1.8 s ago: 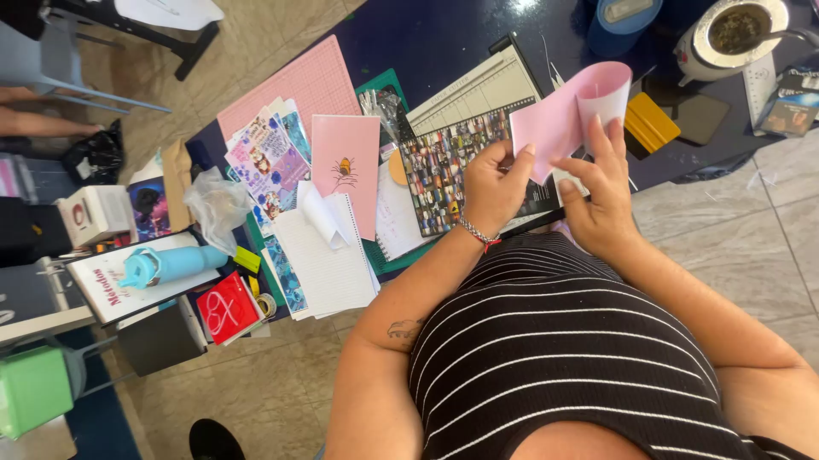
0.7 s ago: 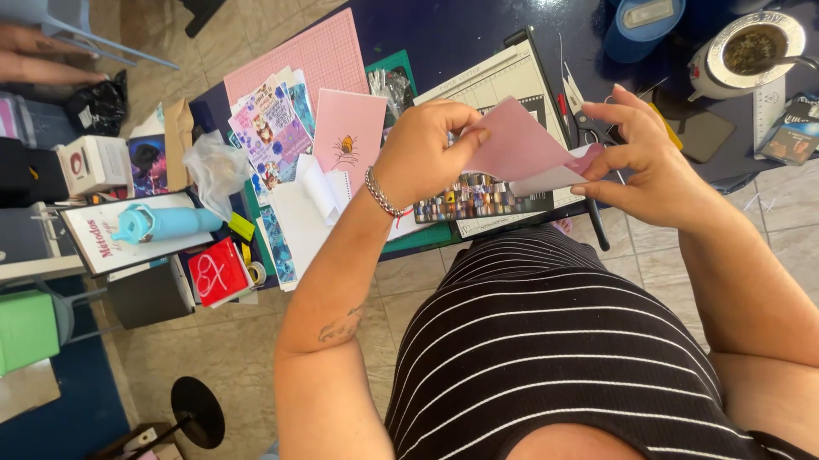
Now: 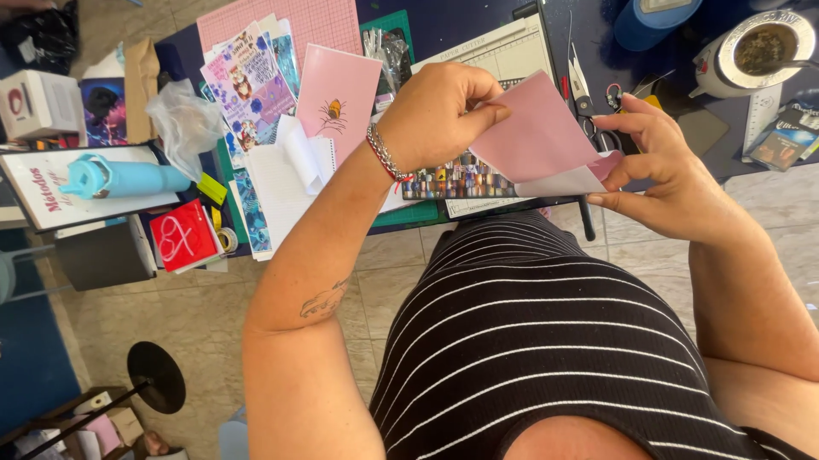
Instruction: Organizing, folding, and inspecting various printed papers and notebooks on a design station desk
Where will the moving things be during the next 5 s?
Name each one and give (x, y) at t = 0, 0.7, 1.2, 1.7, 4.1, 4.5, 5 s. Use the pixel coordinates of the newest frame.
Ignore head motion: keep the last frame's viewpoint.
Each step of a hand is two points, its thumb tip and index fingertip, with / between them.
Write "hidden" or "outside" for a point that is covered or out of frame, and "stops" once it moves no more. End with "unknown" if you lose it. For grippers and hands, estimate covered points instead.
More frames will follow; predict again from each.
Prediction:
pink adhesive sheet: (544, 141) (538, 145) (535, 143) (533, 141) (526, 108) (548, 107) (539, 106)
right hand: (596, 203)/(608, 195) (594, 209)/(608, 204) (594, 212)/(610, 207) (593, 213)/(610, 207) (567, 187)/(586, 150) (580, 130)/(591, 130) (571, 140)/(583, 153)

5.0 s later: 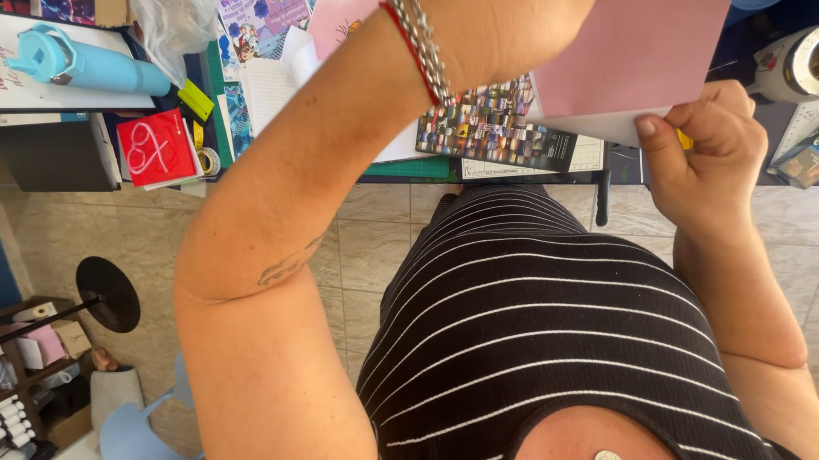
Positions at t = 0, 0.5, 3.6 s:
pink adhesive sheet: (630, 66) (622, 75) (666, 64)
left hand: (622, 29)/(599, 42) (510, 31)/(499, 37) unknown
right hand: (646, 113)/(653, 131) (646, 125)/(661, 152) (676, 131)/(677, 130)

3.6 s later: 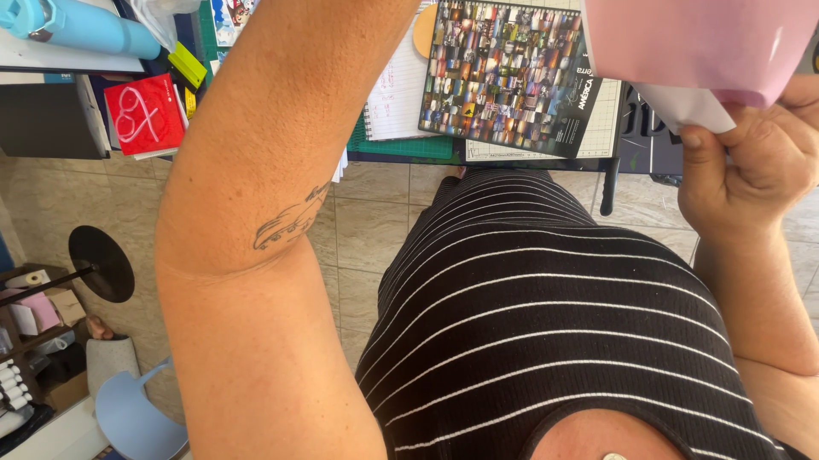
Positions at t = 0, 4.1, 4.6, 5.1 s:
pink adhesive sheet: (691, 51) (661, 58) outside outside
right hand: (695, 125)/(695, 124) (640, 115)/(674, 95) (632, 173)/(624, 165) (705, 64)/(693, 61)

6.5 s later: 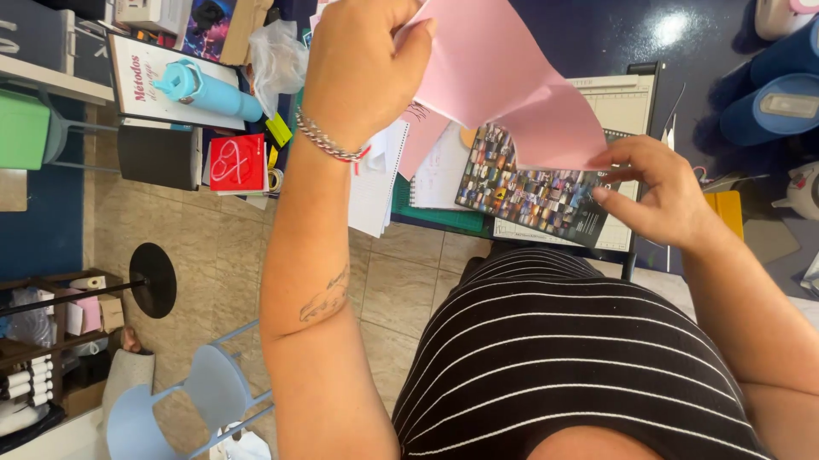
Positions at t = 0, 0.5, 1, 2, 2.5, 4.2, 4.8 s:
pink adhesive sheet: (512, 89) (539, 135) (546, 172) (553, 160) (572, 170) (579, 156) (575, 160)
left hand: (420, 28)/(375, 50) (442, 102)/(435, 122) (457, 151)/(442, 169) (474, 137)/(473, 147) (491, 150)/(490, 158) (502, 131)/(501, 145) (499, 137)/(498, 147)
right hand: (598, 191)/(593, 162) (632, 170)/(662, 149) (642, 178)/(670, 173) (637, 175)/(651, 172) (660, 182)/(675, 179) (664, 160)/(658, 173) (666, 173)/(686, 174)

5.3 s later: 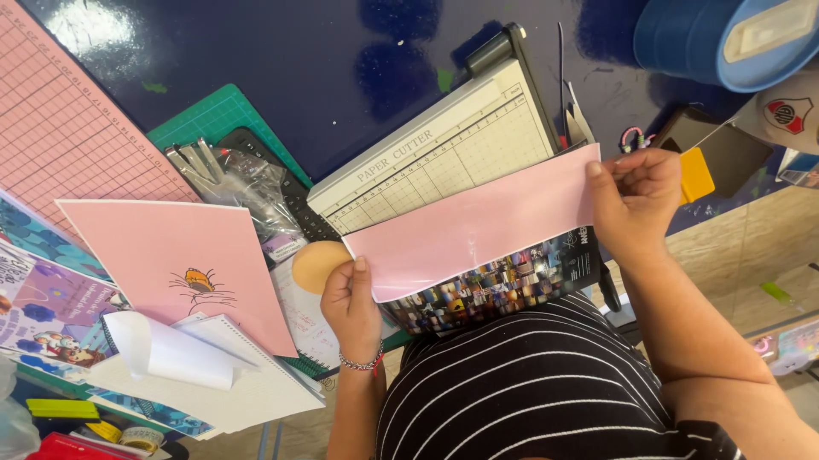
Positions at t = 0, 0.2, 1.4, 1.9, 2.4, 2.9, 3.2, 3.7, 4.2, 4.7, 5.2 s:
pink adhesive sheet: (476, 226) (478, 225) (425, 247) (416, 259) (474, 209) (468, 213) (481, 209) (500, 210) (515, 205) (500, 211) (488, 230)
left hand: (359, 263)/(370, 267) (359, 262)/(371, 267) (357, 257)/(367, 257) (359, 257)/(373, 258) (350, 252)/(370, 264) (353, 245)/(363, 252) (352, 248)/(361, 256) (352, 245)/(362, 257) (355, 245)/(365, 256) (350, 250)/(355, 251) (358, 251)/(366, 248)

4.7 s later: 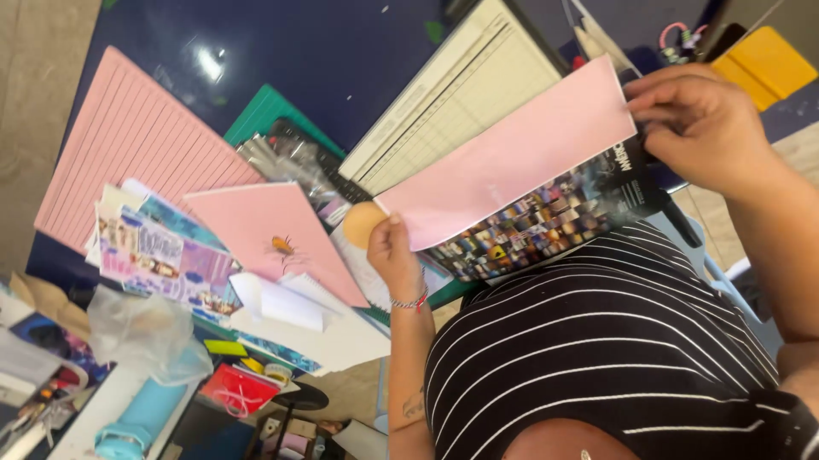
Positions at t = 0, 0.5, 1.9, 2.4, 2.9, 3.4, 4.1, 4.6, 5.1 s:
pink adhesive sheet: (509, 160) (494, 180) (460, 207) (447, 212) (481, 175) (475, 171) (480, 173) (502, 176) (508, 150)
black photo-collage notebook cover: (531, 207) (531, 207) (531, 207) (531, 207) (560, 169) (577, 144) (585, 141) (585, 141) (556, 154)
left hand: (395, 218)/(401, 219) (399, 218)/(408, 214) (424, 233)/(390, 207) (400, 243)/(390, 224) (466, 257)/(430, 236) (502, 257)/(484, 236) (454, 298)/(433, 265) (493, 263)/(487, 250) (482, 248)/(427, 218)
right hand: (652, 126)/(630, 107) (476, 240)/(482, 151) (444, 254)/(440, 174) (433, 253)/(430, 182) (463, 241)/(473, 145) (443, 249)/(455, 135) (423, 326)/(398, 299) (455, 265)/(431, 230) (431, 263)/(407, 217)

